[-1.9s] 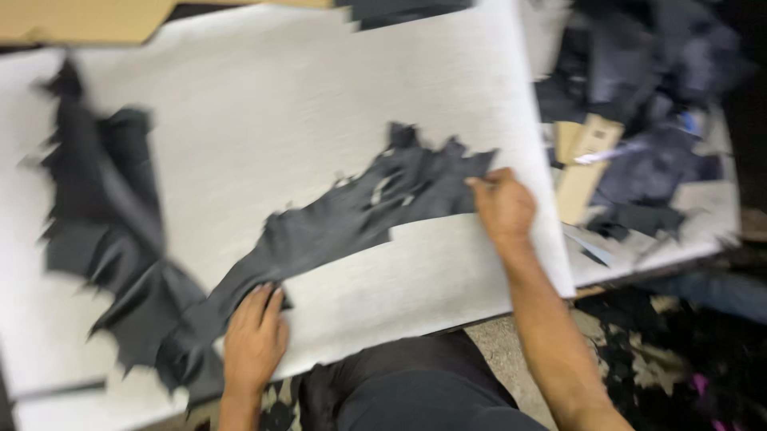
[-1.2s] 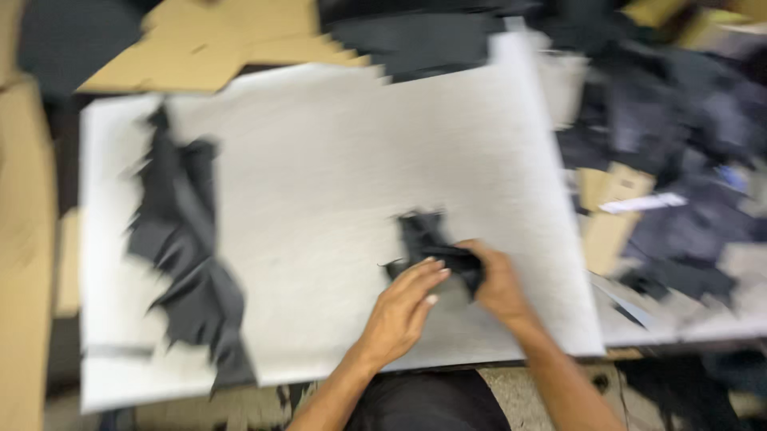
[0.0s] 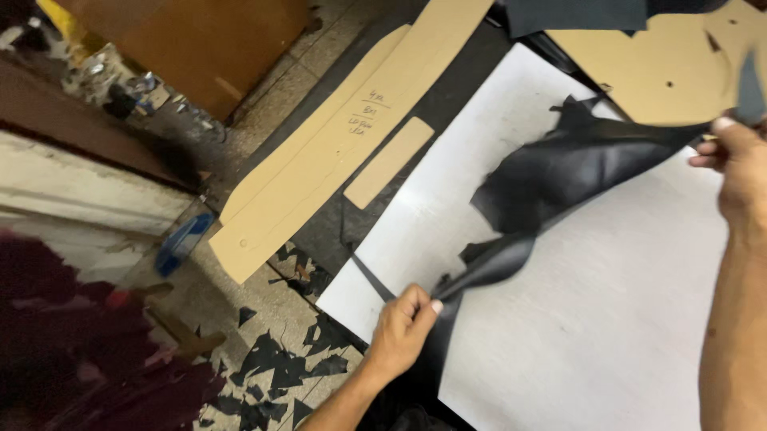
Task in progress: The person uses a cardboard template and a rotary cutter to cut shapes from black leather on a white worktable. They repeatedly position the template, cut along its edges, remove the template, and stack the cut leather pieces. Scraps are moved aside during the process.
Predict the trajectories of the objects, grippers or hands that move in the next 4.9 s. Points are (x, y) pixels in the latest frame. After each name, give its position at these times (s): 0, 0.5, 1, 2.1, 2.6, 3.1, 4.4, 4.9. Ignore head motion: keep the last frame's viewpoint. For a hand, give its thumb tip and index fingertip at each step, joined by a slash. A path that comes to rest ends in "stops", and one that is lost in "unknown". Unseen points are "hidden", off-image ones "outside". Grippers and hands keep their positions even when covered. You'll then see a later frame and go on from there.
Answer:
large ragged black leather piece: (551, 192) (642, 376) (638, 389) (626, 376) stops
long curved cardboard pattern: (366, 120) (366, 120) (366, 120) (366, 120) (373, 113) (382, 70) hidden (393, 235)
left hand: (442, 308)/(428, 319) (501, 354)/(507, 346) (580, 427)/(581, 401) (594, 365)/(614, 316) (360, 181)/(334, 124) (314, 148)/(314, 129) outside/(659, 414) outside/(602, 385)
right hand: (692, 120)/(695, 124) outside outside unknown

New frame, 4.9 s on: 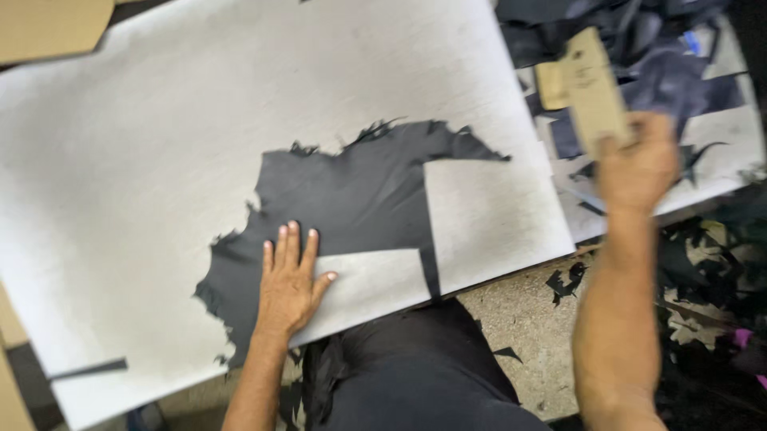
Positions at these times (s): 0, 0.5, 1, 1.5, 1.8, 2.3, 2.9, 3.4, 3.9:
small labelled cardboard template: (596, 93) (411, 202) (344, 235) (353, 235) (348, 233) (339, 237) (343, 239) (330, 238) (360, 94)
rectangular black leather strip: hidden hidden hidden hidden hidden (590, 129) (519, 181) (505, 182) hidden
bunch of cut black leather strips: (677, 86) (677, 86) (677, 86) (677, 86) (677, 86) (677, 86) (677, 86) (677, 86) (607, 143)
left hand: (342, 273)/(316, 228) (302, 295)/(295, 272) (308, 256)/(306, 238) (306, 260)/(306, 239) (301, 257)/(301, 237) (288, 249)/(276, 228) (358, 245)/(364, 227) (357, 244)/(369, 217) (467, 134)/(478, 94)
right hand: (604, 135)/(627, 118) (467, 202)/(467, 190) (421, 233)/(426, 214) (412, 256)/(413, 241) (405, 256)/(408, 239) (577, 152)/(579, 132) (498, 218)/(493, 212) (555, 175)/(567, 178) (621, 122)/(639, 111)

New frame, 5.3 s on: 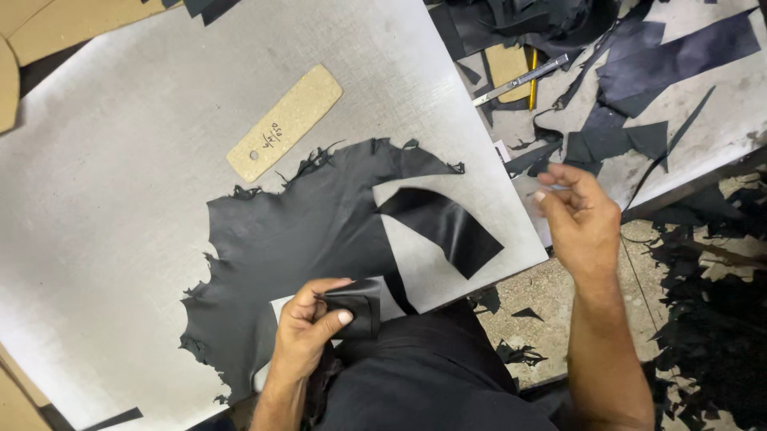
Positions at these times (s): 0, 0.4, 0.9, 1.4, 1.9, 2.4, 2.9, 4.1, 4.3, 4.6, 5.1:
bunch of cut black leather strips: (354, 306) (353, 254) (330, 224) (333, 235) (416, 210) (495, 196) (503, 225) (608, 221) (637, 204) (653, 178) (639, 126)
glossy angular black leather scrap: hidden hidden hidden hidden hidden hidden hidden outside (453, 23) (401, 98) (398, 88)
small flat black leather piece: hidden hidden hidden hidden hidden hidden hidden hidden (357, 71) (334, 129) (304, 215)
left hand: (351, 313)/(349, 283) (340, 255)/(333, 231) (295, 207)/(281, 181) (316, 219)/(313, 200) (411, 230)/(422, 212) (477, 213)/(489, 199) (469, 221)/(507, 206) outside (339, 56)/(347, 61) (326, 141)/(326, 136) (283, 218)/(282, 219)
right hand: (535, 193)/(543, 165) (507, 236)/(516, 232) (497, 240)/(506, 235) (534, 206)/(541, 196) (620, 104)/(633, 88) (608, 113)/(609, 106) (621, 95)/(634, 85) (627, 215)/(648, 205) (646, 201)/(671, 193) (652, 171)/(668, 157) (526, 158)/(538, 138)

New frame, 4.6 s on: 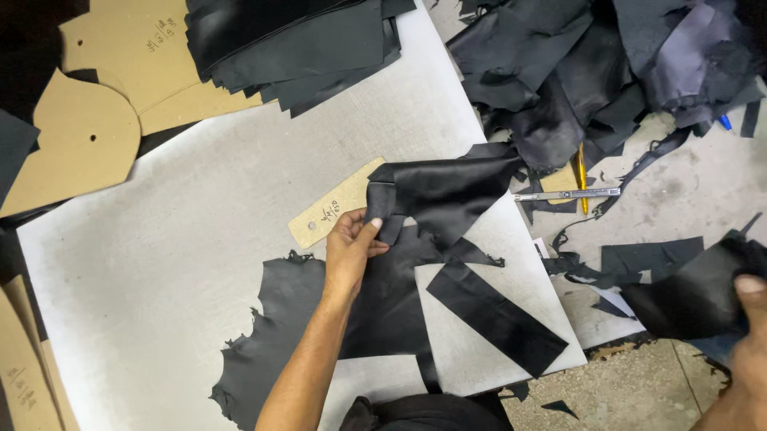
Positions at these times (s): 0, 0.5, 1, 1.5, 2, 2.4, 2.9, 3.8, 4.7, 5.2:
bunch of cut black leather strips: (701, 291) (683, 244) (683, 244) (683, 244) (683, 244) (683, 244) (683, 244) (683, 244) (677, 241) (678, 234)
glossy angular black leather scrap: (449, 194) (449, 191) (449, 191) (455, 188) outside outside stops
small flat black leather piece: (383, 210) (348, 285) (410, 323) (418, 275) (425, 230) stops
left hand: (375, 220)/(376, 213) (327, 285)/(326, 286) (380, 324)/(393, 312) (480, 169)/(484, 140) outside (613, 142)/(616, 133) outside (379, 202)/(386, 161) (488, 298)/(523, 295) (520, 326)/(554, 327)
right hand: (699, 284)/(716, 273) (566, 261)/(578, 244) (428, 325)/(427, 310) (630, 150)/(639, 104) outside outside outside (535, 282)/(524, 259) (710, 210)/(742, 193) (728, 177)/(754, 170)

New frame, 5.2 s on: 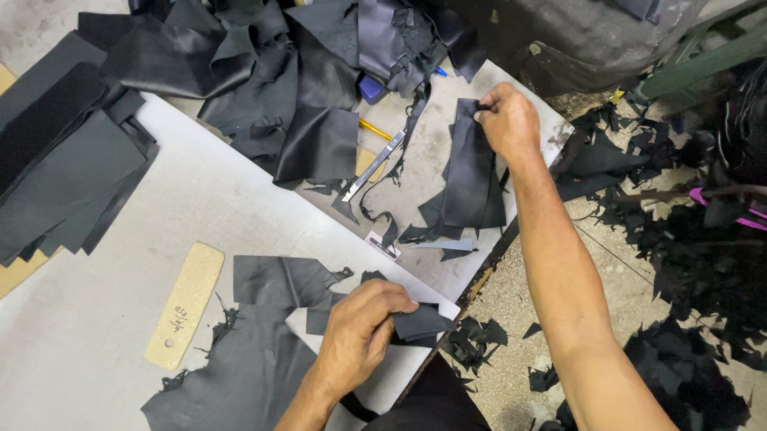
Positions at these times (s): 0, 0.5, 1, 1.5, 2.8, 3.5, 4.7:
bunch of cut black leather strips: (470, 165) (420, 259) (415, 327) (416, 329) (421, 337) (474, 247) (486, 178)
glossy angular black leather scrap: (168, 60) (168, 60) (168, 60) (168, 60) (168, 60) (168, 60) (145, 49)
left hand: (383, 318)/(403, 304) (400, 270)/(406, 262) (392, 332)/(393, 305) (399, 327)/(401, 315) (404, 342)/(381, 289) (397, 247)/(379, 211) (154, 60)/(126, 20)
right hand: (474, 105)/(485, 92) (437, 261)/(435, 245) (484, 141)/(499, 109) (515, 104)/(508, 107) (485, 170)/(494, 159) (477, 233)/(479, 203) unknown

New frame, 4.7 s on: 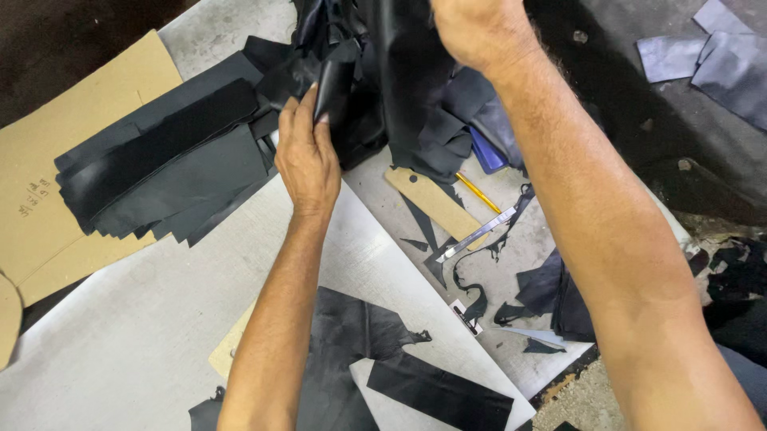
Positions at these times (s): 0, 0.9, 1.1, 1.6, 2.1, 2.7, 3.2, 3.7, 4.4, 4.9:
rectangular black leather strip: (440, 391) (440, 391) (440, 391) (440, 391) (440, 391) (440, 391) (440, 391) (440, 391) (440, 391) (466, 304)
glossy angular black leather scrap: (312, 90) (320, 63) (346, 96) (350, 102) (350, 102) hidden hidden hidden hidden hidden
small flat black leather piece: (357, 326) (357, 326) (357, 326) (357, 326) (357, 326) (357, 326) (357, 326) (357, 326) (434, 276) hidden
long tapered black leather scrap: hidden hidden (547, 106) (435, 195) (333, 266) (348, 272) (350, 281) hidden hidden (344, 109)
left hand: (318, 101)/(307, 64) (303, 39)/(277, 16) (380, 157)/(366, 85) (374, 203)/(379, 204) (283, 319)/(288, 295) (300, 372)/(287, 346) (226, 370)/(233, 346) outside/(290, 417) outside outside

